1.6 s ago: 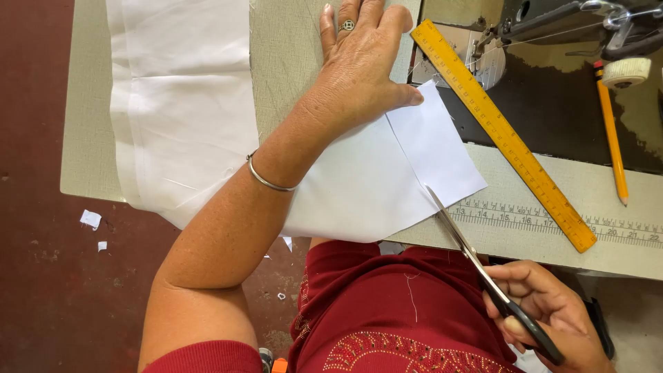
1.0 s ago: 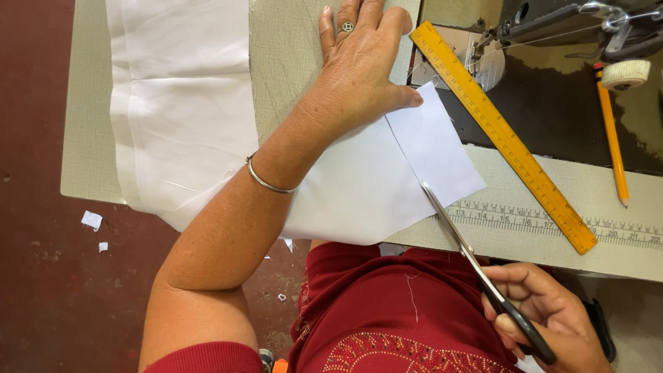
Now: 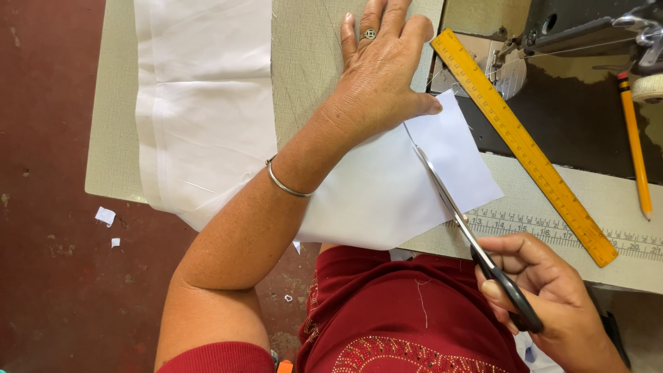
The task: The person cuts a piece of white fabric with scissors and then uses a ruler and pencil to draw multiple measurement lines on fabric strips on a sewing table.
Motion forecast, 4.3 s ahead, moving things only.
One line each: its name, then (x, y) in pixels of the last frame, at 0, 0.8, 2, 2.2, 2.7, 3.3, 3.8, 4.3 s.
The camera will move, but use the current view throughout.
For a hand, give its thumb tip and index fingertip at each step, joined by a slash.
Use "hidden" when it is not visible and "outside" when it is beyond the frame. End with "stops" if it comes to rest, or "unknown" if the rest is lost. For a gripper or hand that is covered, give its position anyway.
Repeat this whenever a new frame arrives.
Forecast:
black-handled scissors: (464, 226) (456, 211) (642, 196) (621, 197) (636, 167) stops
white fabric strip: (354, 200) (358, 201) (332, 201) (332, 201) (332, 201) (332, 201) (353, 191) (357, 195)
small white fabric piece: (454, 154) (454, 154) (491, 209) (497, 251) (483, 249) hidden hidden hidden
left hand: (440, 109)/(424, 52) (440, 108)/(423, 52) (451, 191)/(438, 179) (458, 245)/(447, 226) (479, 228)/(476, 224) (491, 164)/(490, 166) (359, 183)/(335, 156) (378, 206)/(361, 139)
right hand: (487, 288)/(474, 247) (470, 267)/(463, 230) (618, 262)/(644, 220) (620, 262)/(629, 218) (533, 235)/(564, 169) (456, 282)/(455, 246) (404, 246)/(403, 214) (439, 193)/(420, 175)

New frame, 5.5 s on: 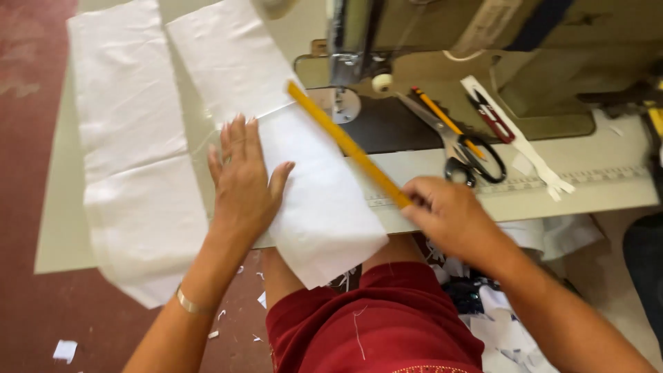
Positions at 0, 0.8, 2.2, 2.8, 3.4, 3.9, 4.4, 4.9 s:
yellow ruler: (354, 151) (191, 254) (199, 219) (245, 260) (256, 261) stops
yellow pencil: (449, 122) (449, 122) hidden (350, 203) (364, 195) stops
left hand: (293, 165)/(252, 122) (237, 241)/(257, 207) (233, 198)/(244, 172) (277, 246)/(293, 210) (249, 263)/(271, 240) stops
right hand: (401, 213)/(398, 203) (529, 163)/(526, 158) unknown

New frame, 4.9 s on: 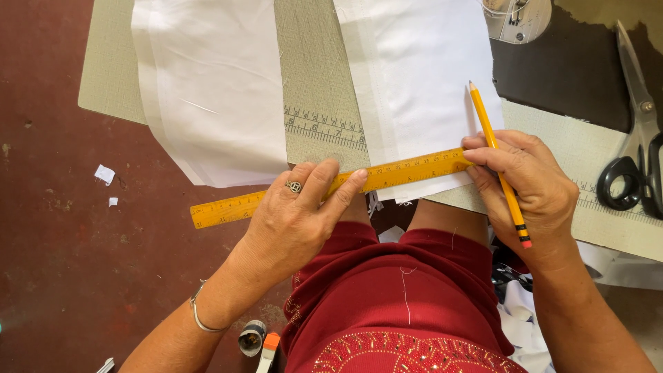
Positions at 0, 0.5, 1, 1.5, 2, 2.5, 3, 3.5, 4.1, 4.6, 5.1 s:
yellow ruler: (333, 188) (335, 186) (336, 186) (339, 184) (289, 72) (292, 21) (294, 32) (289, 56) (290, 55) (288, 59) (287, 61)
yellow pencil: (499, 164) (604, 207) (597, 221) (604, 192) (547, 181) (535, 182) (528, 193) (493, 200) (475, 199) (537, 88) (517, 66)
white fabric strip: (416, 57) (416, 57) (416, 57) (416, 57) outside outside outside outside stops
left hand: (327, 188)/(360, 172) (323, 187)/(360, 171) (324, 190)/(362, 171) (331, 190)/(362, 172) (280, 77)/(314, 54) (322, 32)/(329, 8) (337, 24)/(343, 20) (335, 49)/(339, 44) (333, 42)/(336, 46) (340, 56)/(337, 53) (339, 60)/(337, 53)
right hand: (470, 159)/(467, 155) (573, 186)/(569, 173) (555, 193)/(544, 187) (598, 188)/(580, 176) (515, 173)/(512, 157) (503, 173)/(502, 160) (494, 182)/(493, 173) (462, 199)/(462, 187) (449, 194)/(446, 187) (510, 70)/(502, 54) (488, 51)/(478, 38)

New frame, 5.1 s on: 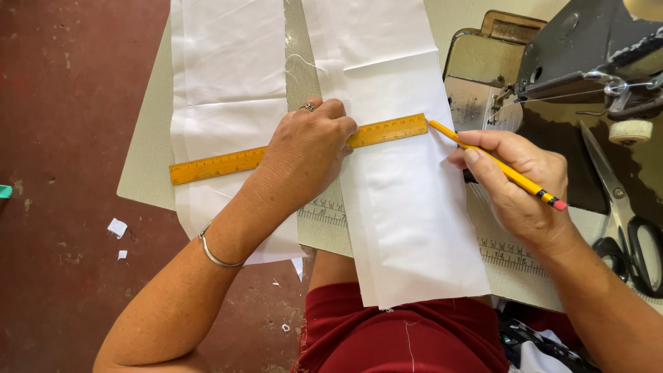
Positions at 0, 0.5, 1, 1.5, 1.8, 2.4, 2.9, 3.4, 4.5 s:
yellow ruler: (299, 149) (300, 150) (302, 178) (265, 66) (273, 39) (280, 45) (287, 46) stops
yellow pencil: (496, 165) (549, 202) (475, 273) (475, 278) (466, 261) (459, 245) (459, 246) (474, 244) (433, 77)
white fabric strip: (385, 98) (385, 98) (390, 114) (388, 109) stops
left hand: (345, 147)/(343, 142) (344, 150)/(342, 147) (340, 174)/(344, 164) (316, 48)/(330, 49) (316, 23)/(332, 24) (318, 28)/(334, 29) (328, 29)/(341, 29) (330, 30)/(343, 30) (329, 35)/(341, 30)
right hand: (471, 152)/(461, 139) (513, 188)/(500, 169) (453, 264)/(448, 247) (454, 264)/(447, 251) (447, 265)/(439, 252) (442, 272)/(440, 253) (446, 273)/(441, 254) (461, 282)/(456, 253) (415, 82)/(413, 50)

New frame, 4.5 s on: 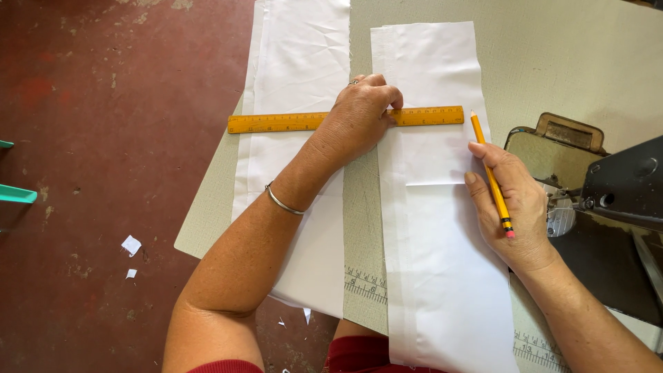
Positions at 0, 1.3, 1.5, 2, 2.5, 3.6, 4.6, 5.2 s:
yellow pencil: (492, 175) (464, 217) (414, 236) (424, 326) (426, 327) (520, 170) (518, 163) (519, 164)
white fabric strip: (440, 189) (440, 189) (440, 188) (452, 280) (457, 290) stops
left hand: (386, 114)/(399, 111) (392, 118)/(396, 98) (388, 117)/(386, 108) (392, 102)/(398, 102) (397, 110)/(406, 110) (399, 107)/(411, 102) (397, 108)/(405, 109) (399, 109)/(405, 108)
right hand: (473, 175)/(475, 148) (443, 214)/(434, 185) (396, 251)/(393, 217) (407, 347)/(407, 325) (408, 346)/(410, 330) (502, 159)/(503, 139) (501, 150)/(493, 136) (502, 152)/(493, 136)

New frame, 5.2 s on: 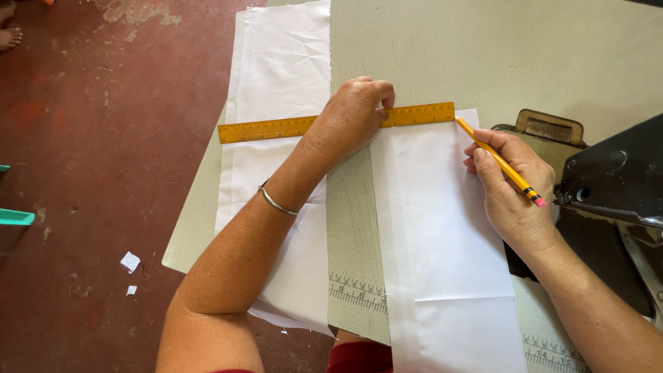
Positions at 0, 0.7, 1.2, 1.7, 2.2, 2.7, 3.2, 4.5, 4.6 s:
yellow ruler: (337, 122) (362, 84) (387, 147) (437, 192) (437, 193) (437, 192) (420, 182) stops
yellow pencil: (499, 162) (435, 315) (433, 269) (468, 304) (468, 305) (472, 310) (467, 313) (468, 118) (463, 102)
white fabric strip: (449, 288) (448, 279) (422, 227) (416, 226) (417, 226) (417, 226) (406, 222) stops
left hand: (381, 113)/(386, 112) (371, 80)/(391, 65) (389, 93)/(402, 75) (429, 164)/(430, 124) (447, 204)/(431, 110) (445, 204)/(427, 111) (427, 194)/(405, 101) (431, 196)/(406, 108) (431, 197)/(406, 108)
right hand: (482, 151)/(473, 135) (416, 332)/(411, 290) (412, 277)/(410, 239) (435, 317)/(452, 276) (434, 318)/(451, 277) (438, 321)/(454, 280) (436, 323)/(448, 287) (449, 114)/(448, 98) (447, 100)/(445, 86)

